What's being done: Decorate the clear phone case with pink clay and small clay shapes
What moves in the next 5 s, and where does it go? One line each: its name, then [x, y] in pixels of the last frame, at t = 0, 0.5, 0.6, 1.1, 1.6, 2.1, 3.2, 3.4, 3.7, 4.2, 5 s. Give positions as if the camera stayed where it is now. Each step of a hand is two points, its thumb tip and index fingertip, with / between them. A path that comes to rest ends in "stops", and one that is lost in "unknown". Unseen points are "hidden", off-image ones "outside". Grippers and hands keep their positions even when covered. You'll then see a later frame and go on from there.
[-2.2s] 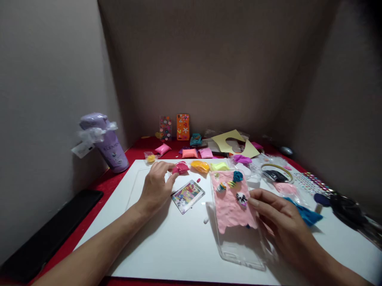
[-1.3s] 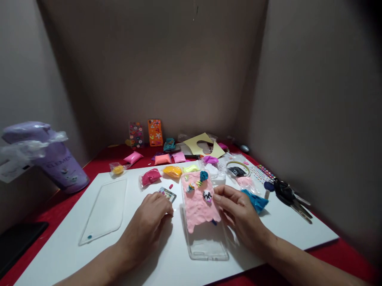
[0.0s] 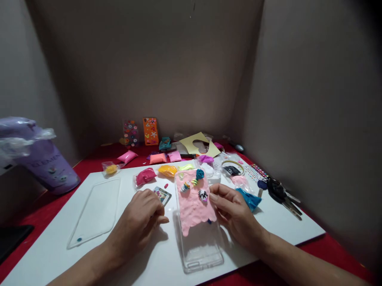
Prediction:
small cartoon picture card: [159, 198] [159, 198] [159, 198] [159, 198] [159, 198] [159, 198] [159, 198] [159, 198] [159, 198] [157, 204] [157, 205]
left hand: [163, 211]/[160, 221] [162, 209]/[161, 218] [162, 209]/[161, 219] [160, 207]/[155, 220] [159, 208]/[152, 224] [158, 204]/[153, 219] [164, 211]/[152, 223] [162, 209]/[152, 223] [161, 208]/[150, 224] [155, 199]/[156, 211] [156, 198]/[161, 202]

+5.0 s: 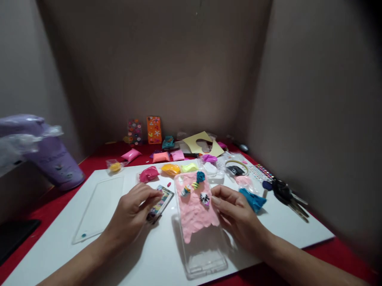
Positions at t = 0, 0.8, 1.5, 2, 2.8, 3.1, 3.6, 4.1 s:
clear phone case with pink clay: [199, 222] [195, 219] [189, 220] [182, 218] [184, 243] stops
small cartoon picture card: [159, 203] [161, 193] [161, 193] [161, 193] [161, 193] [152, 207] [152, 203] [152, 202]
left hand: [159, 196]/[164, 200] [173, 202]/[177, 203] [176, 207]/[172, 207] [172, 203]/[166, 205] [163, 202]/[160, 211] [151, 206]/[145, 196] [147, 206]/[146, 201] [147, 206]/[145, 200]
right hand: [211, 196]/[211, 202] [206, 197]/[208, 203] [204, 201]/[205, 209] [223, 184]/[217, 190] [218, 187]/[214, 192] [217, 190]/[214, 193] [217, 193]/[214, 193] [215, 193]/[212, 193]

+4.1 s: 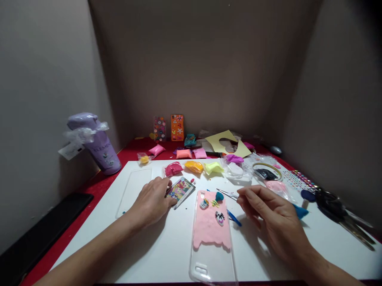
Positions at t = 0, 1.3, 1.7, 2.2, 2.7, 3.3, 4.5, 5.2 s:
small cartoon picture card: [180, 192] [184, 194] [186, 193] [186, 206] [180, 196] [181, 194] [185, 181] [188, 182]
left hand: [173, 196]/[171, 191] [175, 204]/[176, 187] [176, 190]/[178, 186] [178, 216]/[178, 200] [175, 207]/[173, 195] [172, 203]/[171, 188] [173, 181]/[170, 180] [177, 186]/[175, 187]
right hand: [245, 193]/[240, 192] [242, 192]/[237, 196] [241, 192]/[237, 196] [240, 192]/[237, 199] [240, 193]/[236, 198] [240, 193]/[236, 199] [239, 193]/[236, 201] [239, 195]/[235, 202]

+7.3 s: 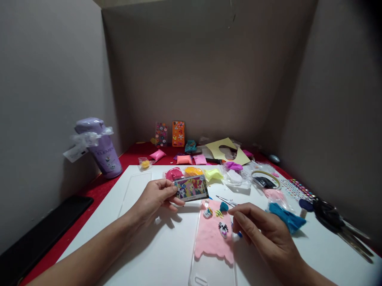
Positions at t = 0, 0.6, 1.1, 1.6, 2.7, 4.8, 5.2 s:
right hand: [236, 216]/[229, 221] [237, 219]/[228, 221] [237, 222]/[229, 222] [238, 226]/[229, 223] [269, 189]/[261, 186] unknown

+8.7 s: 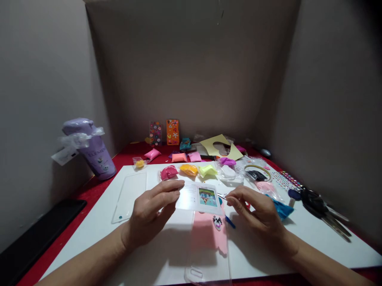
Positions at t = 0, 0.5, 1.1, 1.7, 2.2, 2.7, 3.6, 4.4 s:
small cartoon picture card: [199, 197] [221, 232] [220, 193] [210, 203] [208, 206] [207, 205] [208, 200] [207, 200]
left hand: [173, 201]/[185, 198] [192, 221]/[207, 206] [202, 206]/[204, 213] [198, 205]/[192, 221] [195, 206]/[188, 222] [193, 201]/[187, 218] [196, 206]/[189, 215] [192, 206]/[186, 213]
right hand: [231, 199]/[229, 204] [228, 212]/[219, 215] [221, 205]/[215, 198] [223, 201]/[230, 216] [221, 207]/[229, 229] [221, 205]/[233, 231] [222, 200]/[233, 223] [221, 202]/[233, 225]

